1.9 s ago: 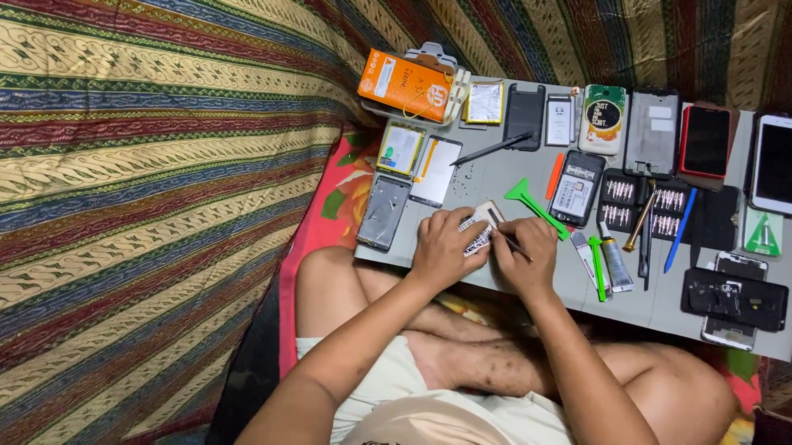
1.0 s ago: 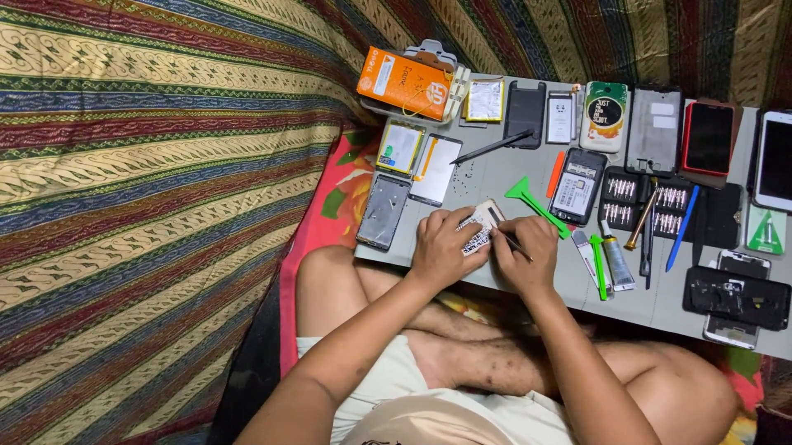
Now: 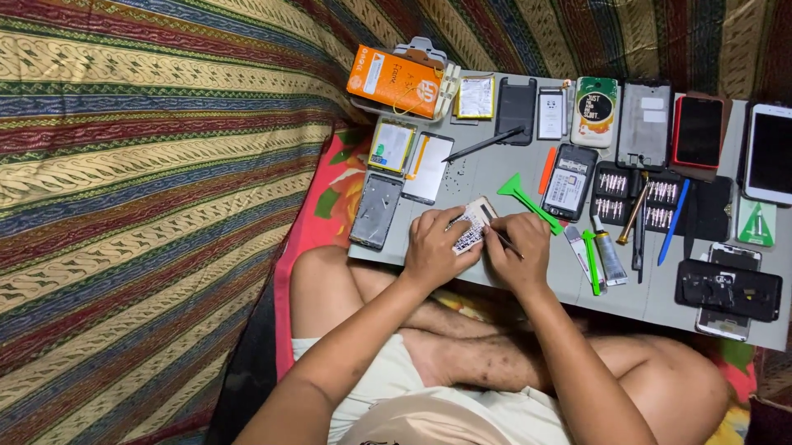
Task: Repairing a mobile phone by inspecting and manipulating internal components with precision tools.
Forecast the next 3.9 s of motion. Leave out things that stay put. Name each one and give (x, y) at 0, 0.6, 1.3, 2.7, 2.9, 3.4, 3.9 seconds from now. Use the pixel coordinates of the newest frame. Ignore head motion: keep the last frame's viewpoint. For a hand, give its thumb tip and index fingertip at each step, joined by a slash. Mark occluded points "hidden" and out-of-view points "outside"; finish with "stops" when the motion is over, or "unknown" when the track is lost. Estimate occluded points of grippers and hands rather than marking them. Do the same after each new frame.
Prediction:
left hand: (480, 241)/(470, 224) (479, 243)/(473, 223) (483, 244)/(475, 225) (480, 242)/(471, 225) (480, 241)/(472, 226) (460, 217)/(465, 221) (469, 209)/(473, 208)

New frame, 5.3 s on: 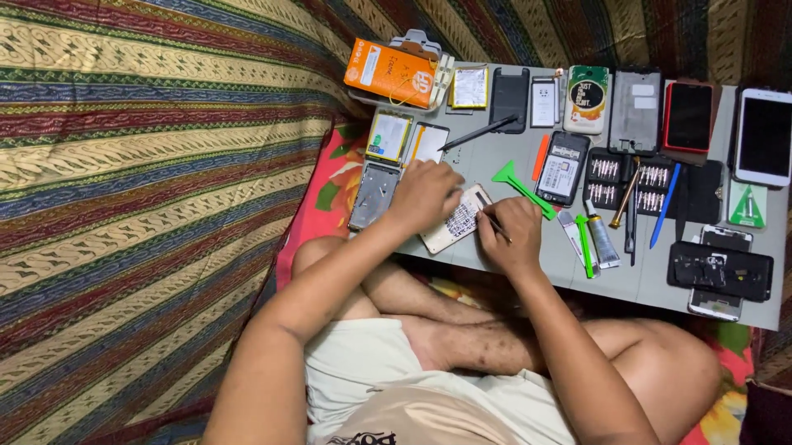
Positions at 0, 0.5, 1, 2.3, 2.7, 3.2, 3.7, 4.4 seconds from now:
left hand: (458, 190)/(461, 182) (457, 206)/(462, 213) (464, 197)/(470, 195) (470, 236)/(466, 214) (466, 236)/(469, 218) (465, 237)/(471, 216) (466, 238)/(470, 218) (485, 258)/(454, 205)

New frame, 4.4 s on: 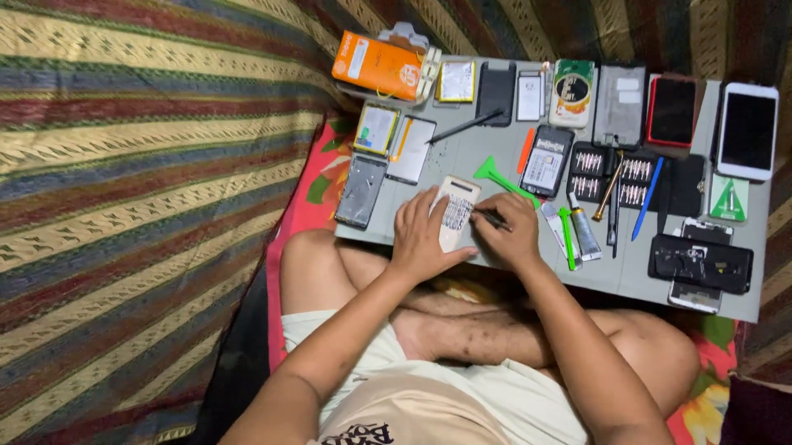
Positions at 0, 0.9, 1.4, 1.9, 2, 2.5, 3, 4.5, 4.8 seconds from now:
beige phone with black patterned back: (454, 214) (455, 205) (455, 204) (457, 207) (456, 207) (463, 206) (465, 188) (438, 181) (430, 154)
metal tweezers: (490, 216) (497, 206) (501, 200) (499, 218) (489, 231) (500, 217) (493, 193) (509, 205) (508, 206)
left hand: (477, 251)/(446, 198) (471, 237)/(450, 195) (476, 239)/(447, 196) (463, 233)/(446, 202) (460, 228)/(447, 201) (439, 213)/(453, 201) (423, 202)/(419, 191) (443, 175)/(440, 172) (451, 150)/(435, 130)
right hand: (473, 215)/(478, 212) (478, 199)/(485, 204) (482, 195)/(488, 198) (481, 203)/(486, 206) (474, 212)/(473, 203) (470, 227)/(487, 209) (482, 205)/(478, 206) (507, 215)/(493, 207) (488, 217)/(494, 198)

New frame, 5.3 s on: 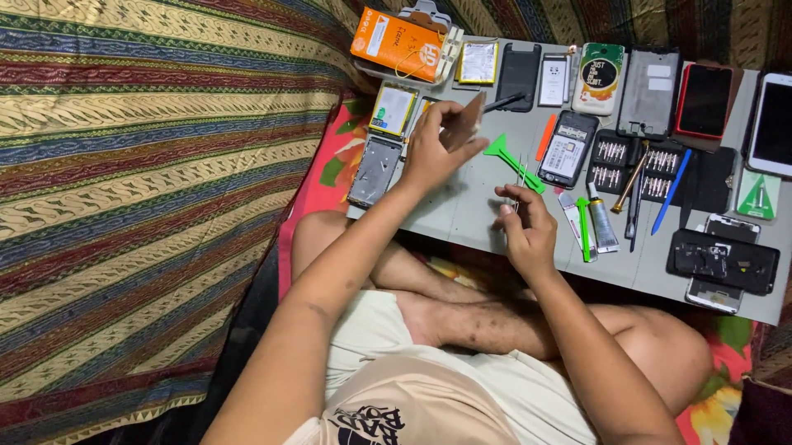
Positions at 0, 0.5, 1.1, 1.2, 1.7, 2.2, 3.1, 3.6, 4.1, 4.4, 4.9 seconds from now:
beige phone with black patterned back: (463, 124) (441, 122) (424, 123) (426, 124) (429, 118) (425, 122) (374, 145) (378, 143) (441, 190) (458, 212) (428, 209)
metal tweezers: (520, 185) (523, 178) (521, 179) (520, 179) (520, 178) (519, 180) (467, 178) (463, 177) (615, 151) (574, 157) (570, 152)
left hand: (486, 142)/(457, 109) (427, 103)/(447, 90) (385, 99)/(441, 97) (392, 98)/(442, 101) (447, 131)/(440, 99) (437, 121)/(439, 100) (344, 128)/(383, 119) (347, 129)/(388, 119) (417, 154)/(457, 160) (439, 169)/(480, 186) (408, 171)/(446, 182)
right hand: (507, 206)/(507, 187) (519, 202)/(524, 174) (520, 203)/(528, 174) (519, 204)/(527, 175) (519, 205)/(526, 175) (518, 205)/(525, 175) (471, 185)/(472, 181) (467, 186)/(476, 178) (599, 162)/(594, 161) (569, 165)/(570, 165) (567, 163)/(572, 155)

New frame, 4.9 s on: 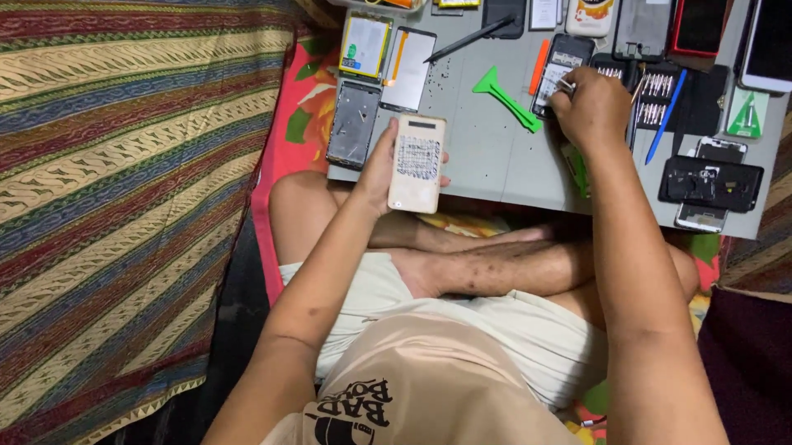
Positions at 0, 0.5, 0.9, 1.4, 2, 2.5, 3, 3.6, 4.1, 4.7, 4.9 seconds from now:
beige phone with black patterned back: (417, 163) (394, 151) (398, 153) (401, 153) (404, 154) (404, 154) (402, 155) (405, 153) (407, 154) stops
metal tweezers: (566, 83) (504, 177) (481, 186) (568, 83) (545, 147) (538, 140) (550, 106) (500, 127) (565, 81) (616, 110) (617, 108)
left hand: (391, 120)/(434, 130) (362, 109)/(405, 115) (366, 112)/(408, 121) (370, 113)/(416, 115) (375, 109)/(418, 121) (374, 108)/(417, 120) (373, 109)/(417, 119) (373, 108)/(418, 117) (375, 112)/(423, 112) (379, 117)/(423, 119) (380, 116)/(425, 119)
right hand: (562, 96)/(567, 86) (506, 187)/(498, 171) (489, 187)/(491, 175) (567, 95)/(570, 88) (545, 156)/(543, 141) (541, 147)/(541, 139) (549, 117)/(544, 101) (515, 133)/(512, 124) (566, 94)/(563, 90) (608, 111)/(606, 113) (614, 114)/(609, 109)

